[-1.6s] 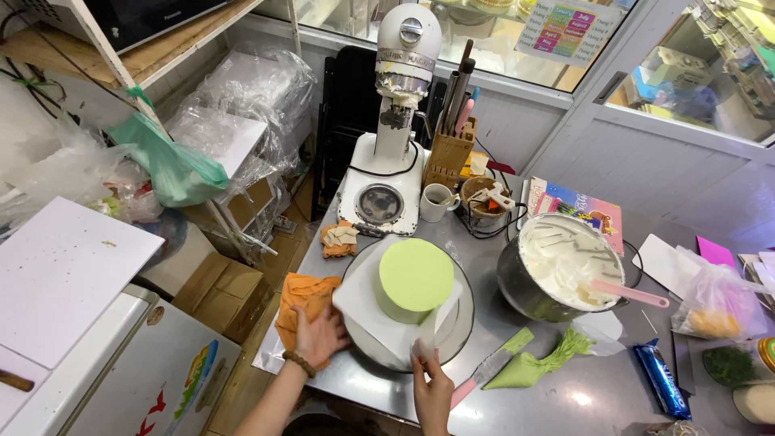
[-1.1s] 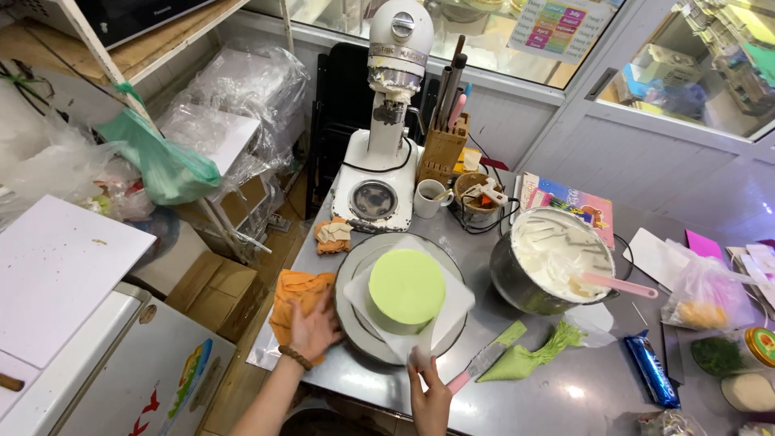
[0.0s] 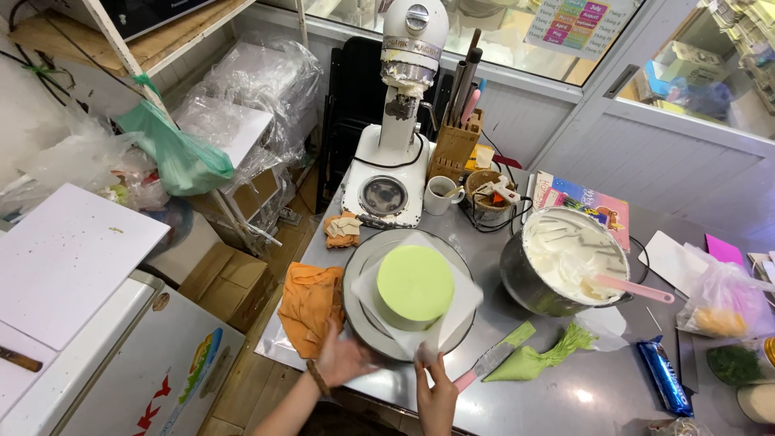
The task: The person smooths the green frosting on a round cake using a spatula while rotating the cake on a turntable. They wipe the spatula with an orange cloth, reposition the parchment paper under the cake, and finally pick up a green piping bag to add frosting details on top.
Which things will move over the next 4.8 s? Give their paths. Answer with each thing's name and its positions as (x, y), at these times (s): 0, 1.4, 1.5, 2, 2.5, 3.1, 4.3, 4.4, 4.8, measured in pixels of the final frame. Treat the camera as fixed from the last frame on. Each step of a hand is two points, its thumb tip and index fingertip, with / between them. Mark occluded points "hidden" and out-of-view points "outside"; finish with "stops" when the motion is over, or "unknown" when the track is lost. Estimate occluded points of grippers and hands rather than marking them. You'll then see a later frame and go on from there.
round green frosted cake: (415, 285) (423, 278) (425, 277) (419, 269) (411, 270) (414, 269) (415, 278) stops
round metal cake turntable: (409, 297) (408, 293) (409, 295) (408, 297) (406, 293) (406, 285) (403, 286) (405, 287) (398, 280)
square white cake board: (415, 297) (415, 284) (412, 285) (399, 293) (400, 292) (403, 290) (407, 293) (407, 293) (405, 287)
clear plastic frosting scraper: (430, 340) (451, 343) (490, 351) (482, 308) (399, 273) (402, 263) (396, 255) (386, 250) (439, 259)
left hand: (320, 308)/(363, 321) (300, 287)/(351, 282) (302, 284)/(351, 283) (319, 285)/(342, 288) (329, 302)/(354, 313) (326, 269)/(345, 287) (333, 274)/(348, 289) (336, 275)/(351, 292) (321, 258)/(342, 267)
right hand: (415, 361)/(419, 356) (455, 371)/(461, 354) (491, 384)/(505, 365) (510, 302)/(517, 284) (404, 259)/(405, 243) (415, 246)/(423, 232) (412, 245)/(424, 231) (397, 242)/(410, 227) (444, 264)/(461, 251)

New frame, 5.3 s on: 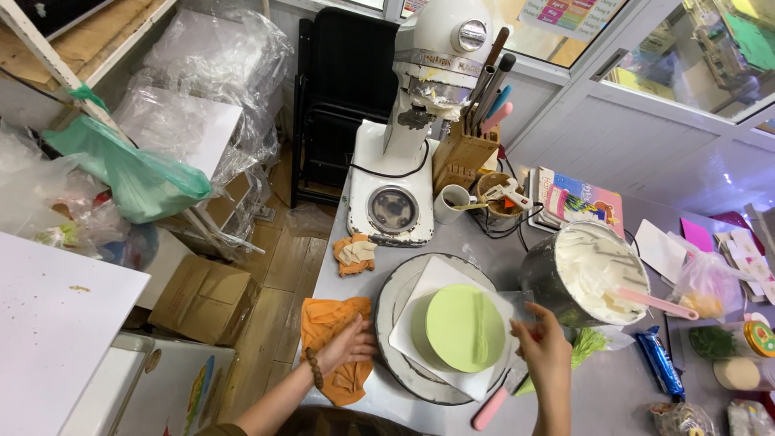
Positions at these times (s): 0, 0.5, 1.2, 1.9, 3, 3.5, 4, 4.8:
round green frosted cake: (461, 328) (466, 325) (466, 317) (458, 308) (451, 309) (460, 327) (470, 317) (448, 320)
square white cake board: (451, 328) (449, 322) (443, 319) (434, 325) (444, 326) (453, 334) (448, 317) (442, 334)
clear plastic frosting scraper: (500, 320) (499, 320) (466, 306) (471, 305) (484, 305) (493, 330) (481, 340) (475, 331)
left hand: (359, 316)/(368, 323) (357, 308)/(369, 307) (353, 313)/(361, 302) (344, 309)/(357, 299) (356, 319)/(370, 328) (343, 309)/(364, 308) (375, 340)/(411, 369) (344, 301)/(389, 319)
right hand: (511, 323)/(525, 307) (507, 319)/(518, 300) (488, 301)/(499, 283) (481, 295)/(493, 276) (496, 306)/(510, 290) (507, 335)/(519, 318) (503, 360)/(523, 330) (493, 344)/(501, 323)

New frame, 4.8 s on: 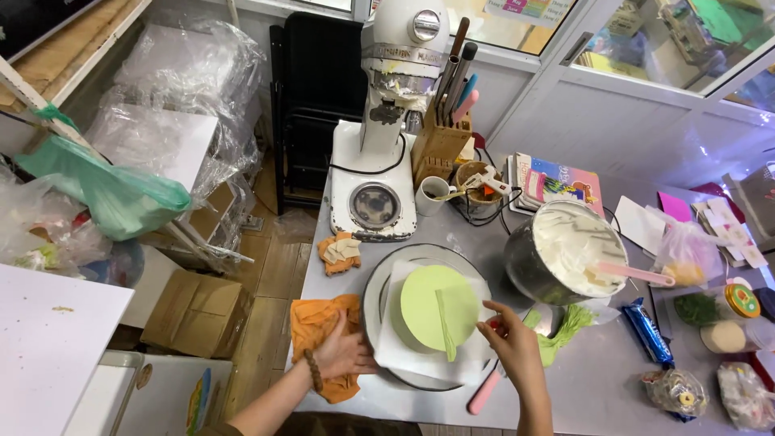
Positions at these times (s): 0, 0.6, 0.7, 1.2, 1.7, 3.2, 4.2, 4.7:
clear plastic frosting scraper: (461, 315) (476, 319) (475, 320) (475, 306) (463, 316) (458, 368) (447, 366) (456, 383)
left hand: (334, 299)/(380, 313) (313, 287)/(364, 284) (328, 290)/(374, 299) (322, 304)/(358, 305) (333, 305)/(363, 314) (323, 307)/(366, 317) (323, 306)/(365, 311) (315, 293)/(359, 294)
right hand: (479, 325)/(486, 305) (497, 326)/(502, 304) (496, 327)/(503, 306) (495, 312)/(501, 291) (476, 310)/(474, 286) (447, 398)/(453, 381) (436, 395)/(442, 381) (439, 407)/(447, 395)

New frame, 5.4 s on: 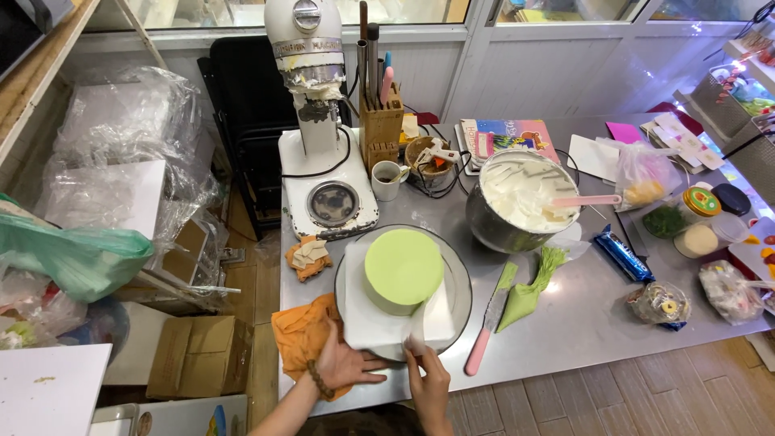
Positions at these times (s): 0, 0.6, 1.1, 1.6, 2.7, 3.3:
round green frosted cake: (403, 269) (417, 281) (407, 268) (409, 282) (410, 264) (401, 260)
square white cake board: (397, 296) (410, 286) (402, 294) (410, 290) (402, 291) (398, 292)
clear plastic frosting scraper: (418, 327) (431, 338) (425, 325) (492, 340) (516, 298) (526, 288)
left hand: (322, 311)/(371, 322) (321, 308)/(375, 319) (318, 316)/(369, 318) (308, 335)/(356, 313) (362, 354)/(372, 336) (407, 338)/(383, 322)
right hand: (411, 353)/(414, 342) (421, 365)/(427, 352) (416, 353)/(421, 339) (495, 365)/(496, 353) (524, 321)/(528, 311) (538, 310)/(542, 300)

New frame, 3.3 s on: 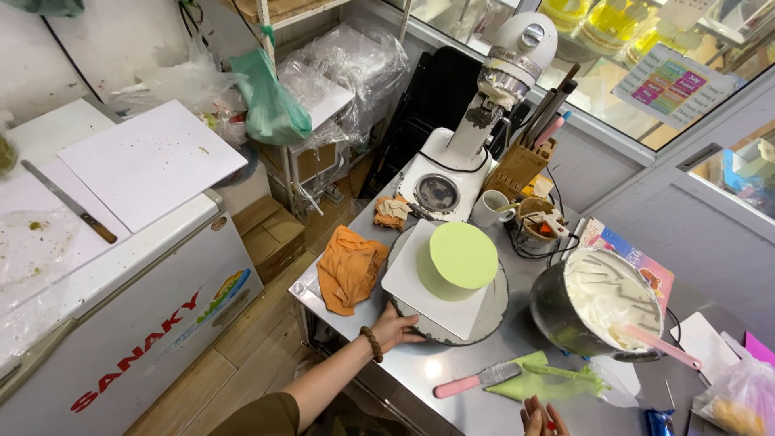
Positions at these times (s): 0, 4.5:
round green frosted cake: (460, 259) (477, 246)
round metal cake turntable: (446, 285) (459, 273)
square white cake board: (438, 280) (451, 268)
yellow tissue pack: (539, 187) (510, 147)
left hand: (418, 315)/(408, 294) (496, 147)/(507, 144)

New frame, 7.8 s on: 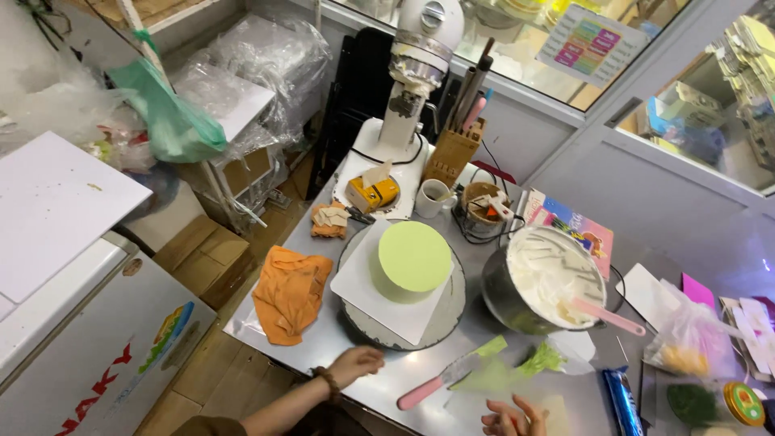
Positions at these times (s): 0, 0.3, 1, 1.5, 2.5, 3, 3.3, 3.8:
round green frosted cake: (413, 259) (423, 266) (421, 261) (422, 267) (418, 269) (422, 275) (422, 276) (429, 279)
square white cake board: (392, 282) (402, 287) (402, 280) (410, 291) (414, 285) (417, 286) (416, 284) (421, 281)
clear plastic frosting scraper: (494, 373) (430, 289) (439, 255) (478, 242) (439, 254) (434, 261) (416, 253) (455, 255)
left hand: (386, 368)/(390, 364) (338, 286)/(340, 283) (339, 262)/(350, 270) (347, 268)/(352, 283) (328, 248)/(342, 265) (326, 246)/(343, 260) (333, 252)/(342, 270) (324, 249)/(340, 263)
right hand: (505, 423)/(509, 412) (448, 276)/(456, 262) (449, 256)/(460, 249) (505, 253)/(505, 254) (449, 252)/(464, 238) (445, 258)/(459, 244) (430, 247)/(445, 234) (460, 258)/(476, 246)

